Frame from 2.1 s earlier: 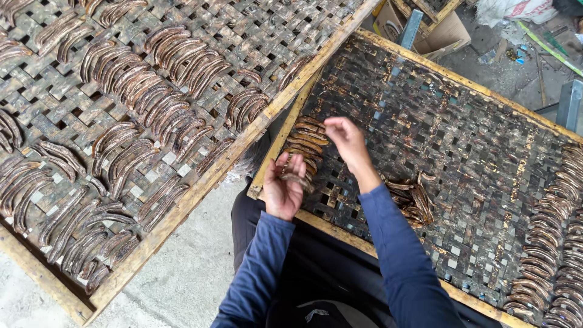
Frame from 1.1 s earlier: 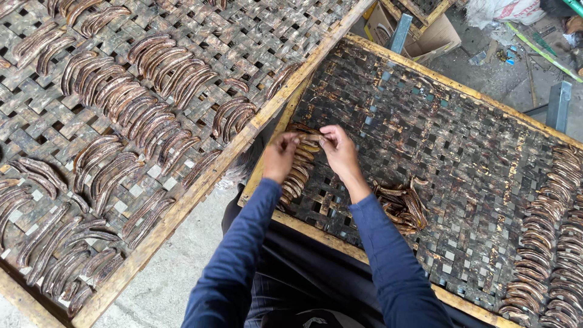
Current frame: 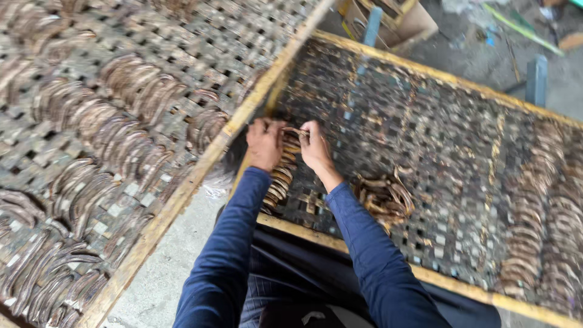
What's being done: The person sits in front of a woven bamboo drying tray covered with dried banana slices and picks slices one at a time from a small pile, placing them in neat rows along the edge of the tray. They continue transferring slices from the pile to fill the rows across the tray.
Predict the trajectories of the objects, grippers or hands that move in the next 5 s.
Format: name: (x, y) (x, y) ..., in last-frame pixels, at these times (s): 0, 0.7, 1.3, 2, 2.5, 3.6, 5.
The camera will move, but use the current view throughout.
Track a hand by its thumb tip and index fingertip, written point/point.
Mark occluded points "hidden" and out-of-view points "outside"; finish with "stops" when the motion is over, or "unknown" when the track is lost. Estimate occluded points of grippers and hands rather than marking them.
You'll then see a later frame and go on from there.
golden orange dried banana slice: hidden hidden (405, 212) (320, 205) (335, 211) (299, 202) (317, 203)
dark reddish dried banana slice: hidden hidden hidden hidden (352, 234) (322, 221) (322, 220)
left hand: (278, 134)/(282, 124) (318, 219)/(320, 210) (345, 218)/(349, 212) (324, 204)/(325, 203) (349, 221)/(341, 211) (308, 208)/(304, 203) (322, 211)/(324, 207)
right hand: (300, 132)/(304, 126) (410, 195)/(417, 183) (418, 216)/(423, 208) (383, 223)/(388, 219) (357, 235)/(353, 232) (337, 227)/(338, 223) (397, 209)/(398, 204)

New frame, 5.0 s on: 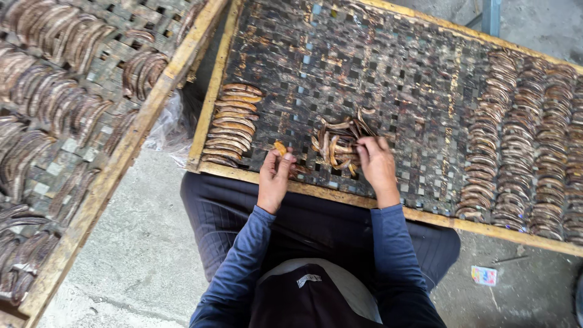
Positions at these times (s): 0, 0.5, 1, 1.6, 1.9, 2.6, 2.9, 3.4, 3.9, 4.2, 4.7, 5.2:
golden orange dried banana slice: (281, 149) (208, 155) (194, 155) (221, 113) (217, 80) (237, 66) (242, 67) stops
grey-brown dried banana slice: (359, 146) (271, 90) (238, 77) (232, 77) hidden hidden hidden hidden hidden hidden hidden hidden
left hand: (288, 157)/(290, 153) (218, 157)/(218, 151) (208, 161)/(204, 155) (227, 125)/(212, 111) (225, 93)/(219, 81) (231, 68)/(229, 62) (223, 66)/(222, 58) (281, 206)/(288, 202) (263, 174)/(266, 167) (272, 171)/(275, 167) (275, 169)/(278, 167) (272, 161)/(281, 156)
right hand: (361, 147)/(362, 142) (286, 85)/(283, 78) (248, 78)/(244, 71) (241, 73)/(239, 63) (230, 86)/(225, 68) (250, 70)/(249, 65) (269, 79)/(267, 73) (488, 239)/(487, 244) (455, 211)/(446, 202) (485, 212)/(478, 190) (497, 207)/(485, 191) (504, 206)/(493, 191)

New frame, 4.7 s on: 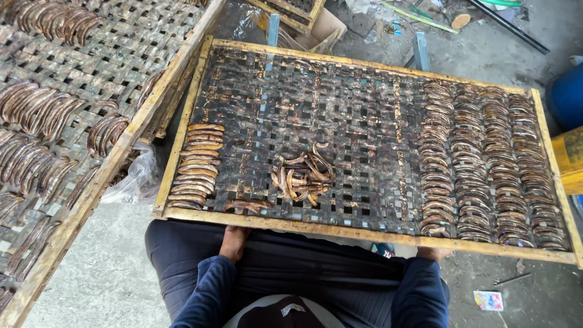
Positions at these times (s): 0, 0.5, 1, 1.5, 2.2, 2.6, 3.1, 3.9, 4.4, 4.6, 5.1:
dark woven bamboo tray with wooden frame: (366, 146) (366, 144) (367, 154) (365, 157) (352, 172) (354, 168) (345, 163) stops
thin tan dried banana slice: hidden hidden hidden hidden hidden hidden hidden (263, 184) (184, 143) (181, 136) (180, 136)
left hand: (249, 213)/(251, 210) (244, 206)/(253, 200) (224, 202)/(226, 198) (207, 218)/(205, 206) (176, 234)/(179, 237) (148, 246)/(122, 243) (241, 207)/(238, 198) (251, 191)/(252, 187) (176, 140)/(178, 133) (171, 132)/(172, 124) (166, 130)/(160, 118)
right hand: (464, 226)/(450, 211) (470, 224)/(458, 210) (455, 241)/(442, 227) (482, 272)/(473, 255) (452, 282)/(449, 276) (503, 288)/(507, 285) (299, 200)/(305, 190) (271, 185)/(272, 175) (191, 140)/(190, 136) (187, 132)/(189, 129) (199, 133)/(197, 131)

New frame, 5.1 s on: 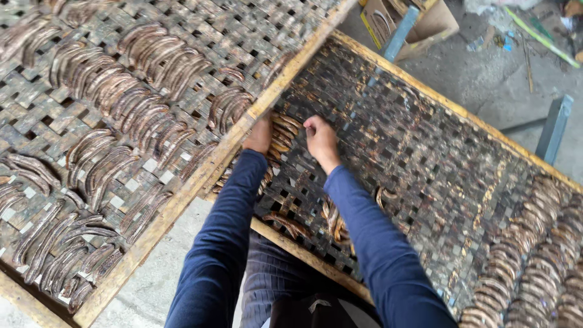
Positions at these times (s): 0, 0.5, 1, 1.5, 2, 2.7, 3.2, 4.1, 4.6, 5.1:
dark woven bamboo tray with wooden frame: (435, 190) (435, 190) (435, 190) (435, 190) (435, 190) (439, 186) (440, 197) (466, 208) (466, 200) (466, 200)
pale dried banana slice: hidden (353, 199) (361, 200) (327, 192) (293, 110) (294, 123) stops
thin hooked dried banana slice: (378, 199) (378, 199) (378, 199) (378, 199) hidden hidden (382, 209) (413, 218) stops
tan dried banana slice: hidden hidden hidden hidden hidden hidden hidden hidden (368, 233) (341, 167)
left hand: (271, 108)/(268, 93) (337, 212)/(333, 198) (334, 214)/(329, 206) (335, 210)/(333, 204) (261, 203)/(259, 199) (225, 199)/(193, 197) (226, 212)/(203, 207) (246, 227)/(215, 221) (354, 239)/(353, 220) (325, 169)/(326, 158)
right hand: (305, 121)/(303, 118) (359, 204)/(359, 195) (373, 213)/(373, 204) (333, 200)/(332, 192) (294, 109)/(294, 102) (315, 115)/(316, 112) (387, 198)/(386, 194) (393, 226)/(393, 217) (367, 227)/(367, 223) (353, 166)/(353, 161)

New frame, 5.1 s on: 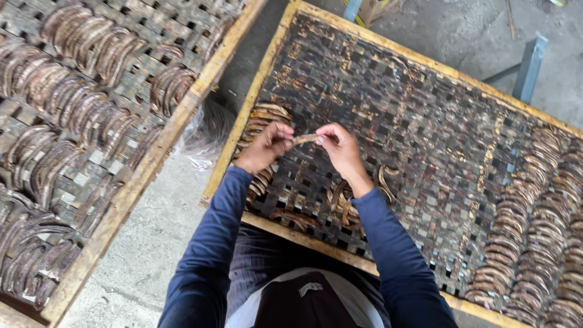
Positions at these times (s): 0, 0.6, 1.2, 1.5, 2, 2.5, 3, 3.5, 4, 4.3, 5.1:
tan dried banana slice: (305, 138) (276, 102) (277, 102) (277, 102) (277, 102) hidden hidden hidden hidden hidden hidden
amber dried banana slice: hidden hidden hidden (335, 196) (325, 164) (288, 108) (282, 100) (278, 96) (278, 96) (278, 96) hidden
curved orange dried banana slice: hidden hidden hidden hidden hidden hidden hidden (341, 199) (328, 155) (290, 98) (284, 90)
left hand: (291, 142)/(291, 131) (267, 101)/(271, 95) (262, 111)/(262, 107) (328, 201)/(326, 187) (323, 178)/(325, 171) (271, 101)/(270, 93) (264, 92)/(263, 89) (294, 167)/(292, 165) (317, 171)/(318, 168) (276, 107)/(278, 101) (269, 115)/(272, 108)
right hand: (319, 136)/(318, 131) (282, 108)/(283, 102) (324, 137)/(319, 133) (350, 196)/(339, 187) (329, 165)/(328, 151) (299, 113)/(298, 107) (299, 104)/(297, 99) (345, 201)/(340, 193) (339, 145)/(336, 141) (306, 97)/(306, 92) (345, 156)/(343, 151)

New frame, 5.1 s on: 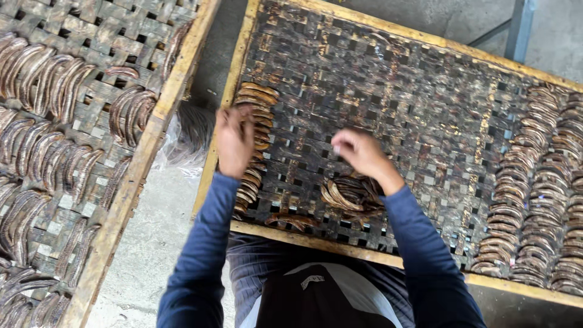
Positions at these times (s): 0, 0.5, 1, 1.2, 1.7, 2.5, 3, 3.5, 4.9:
yellowish dried banana slice: hidden (327, 191) (308, 154) (287, 123) (267, 80) (260, 75) stops
light brown dried banana slice: hidden hidden hidden hidden hidden hidden hidden (334, 189) (265, 66)
left hand: (247, 118)/(249, 110) (312, 182)/(312, 175) (309, 160)/(311, 150) (273, 125)/(279, 121) (259, 77)/(254, 73) (246, 74)/(249, 69) (233, 104)/(231, 95) (300, 200)/(298, 189) (247, 59)/(248, 58)
right hand: (334, 147)/(331, 142) (330, 202)/(331, 186) (318, 146)/(316, 143) (302, 119)/(297, 115) (276, 83)/(277, 79) (271, 80)/(275, 78) (310, 85)/(304, 79) (324, 203)/(319, 182) (285, 69)/(279, 65)

